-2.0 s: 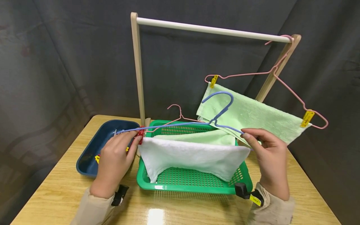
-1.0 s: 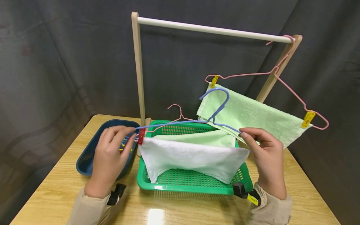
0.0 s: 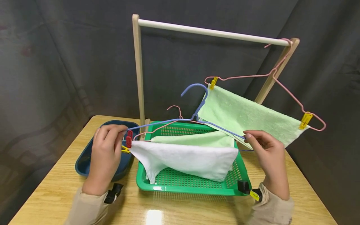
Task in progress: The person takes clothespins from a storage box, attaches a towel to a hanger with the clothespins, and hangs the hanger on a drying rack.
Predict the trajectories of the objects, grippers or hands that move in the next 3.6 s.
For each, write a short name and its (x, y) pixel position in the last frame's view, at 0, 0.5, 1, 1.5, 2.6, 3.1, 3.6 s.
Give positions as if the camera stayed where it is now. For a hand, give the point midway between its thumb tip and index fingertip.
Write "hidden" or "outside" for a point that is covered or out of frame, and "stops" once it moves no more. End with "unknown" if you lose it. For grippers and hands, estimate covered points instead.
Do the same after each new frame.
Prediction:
blue clothes hanger: (190, 121) (186, 117) (185, 114) (183, 114) (194, 105) (198, 102) (195, 101)
white towel: (184, 160) (180, 159) (180, 158) (183, 158) (189, 152) stops
red clothespin: (129, 139) (123, 137) (121, 137) (124, 137) (136, 124) (137, 121) (134, 121)
left hand: (125, 132) (118, 129) (115, 127) (119, 130) (117, 143) (121, 146) (123, 147)
right hand: (250, 135) (255, 137) (252, 138) (256, 138) (268, 136) (275, 136) (274, 136)

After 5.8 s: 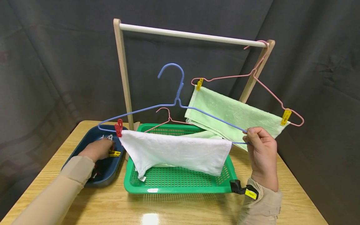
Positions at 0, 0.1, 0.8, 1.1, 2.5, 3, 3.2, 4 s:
yellow clothespin: (115, 154) (115, 152) (113, 146) (112, 145) (119, 150) (148, 140) (161, 139) (190, 132)
left hand: (110, 155) (110, 155) (112, 148) (113, 147) (121, 152) (150, 143) (163, 141) (193, 133)

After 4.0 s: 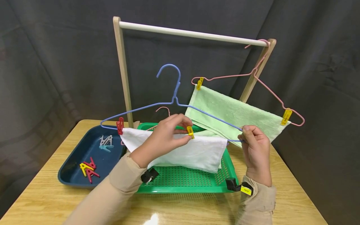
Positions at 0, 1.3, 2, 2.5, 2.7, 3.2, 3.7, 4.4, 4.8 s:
blue clothes hanger: (174, 104) (174, 104) (172, 105) (171, 106) (171, 106) (170, 107) (170, 107) (169, 108) (168, 110)
white towel: (180, 156) (190, 158) (161, 147) (163, 147) stops
red clothespin: (120, 126) (119, 127) (119, 128) (118, 130) (118, 130) (118, 131) (120, 131) (120, 133) (118, 134)
yellow clothespin: (190, 132) (211, 130) (218, 134) (221, 138) stops
left hand: (193, 133) (215, 130) (222, 133) (226, 135) (227, 136) stops

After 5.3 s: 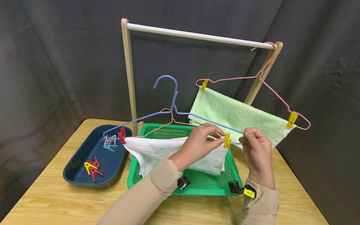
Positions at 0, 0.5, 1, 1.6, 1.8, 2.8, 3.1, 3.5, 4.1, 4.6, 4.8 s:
blue clothes hanger: (173, 112) (173, 112) (174, 111) (174, 113) (174, 113) (179, 116) (186, 123) (195, 132) (199, 134) (202, 132) (205, 131)
white towel: (166, 149) (159, 149) (181, 156) (178, 155) (178, 155) (178, 156) (179, 159) (182, 166) stops
red clothespin: (122, 136) (122, 136) (122, 136) (124, 132) (123, 133) (123, 135) hidden hidden hidden hidden (138, 139)
left hand: (227, 139) (215, 141) (185, 126) (140, 119) (134, 121) (136, 127) (141, 129) (149, 135) (152, 136) (140, 131) (126, 126)
right hand: (249, 132) (250, 132) (251, 133) (252, 133) (252, 133) (249, 132) (245, 130) (219, 137) (210, 143) (215, 140) (218, 140)

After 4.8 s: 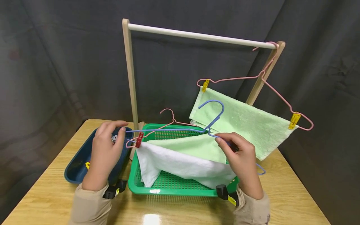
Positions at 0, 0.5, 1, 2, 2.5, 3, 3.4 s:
blue clothes hanger: (206, 131) (211, 130) (212, 130) (210, 127) (216, 115) (226, 98) (238, 86)
white towel: (182, 165) (184, 163) (185, 163) (185, 162) (191, 158) (197, 149) (205, 139)
red clothespin: (139, 140) (142, 135) (144, 134) (145, 130) (151, 122) (156, 108) (164, 96)
left hand: (126, 127) (121, 130) (137, 141) (141, 145) stops
right hand: (219, 141) (225, 139) (227, 138) (226, 136) (234, 125) (246, 108) (258, 95)

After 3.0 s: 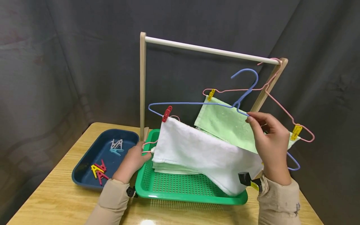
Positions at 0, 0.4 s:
blue clothes hanger: (234, 107) (246, 96)
white towel: (205, 154) (213, 145)
red clothespin: (167, 114) (174, 102)
right hand: (253, 116) (265, 105)

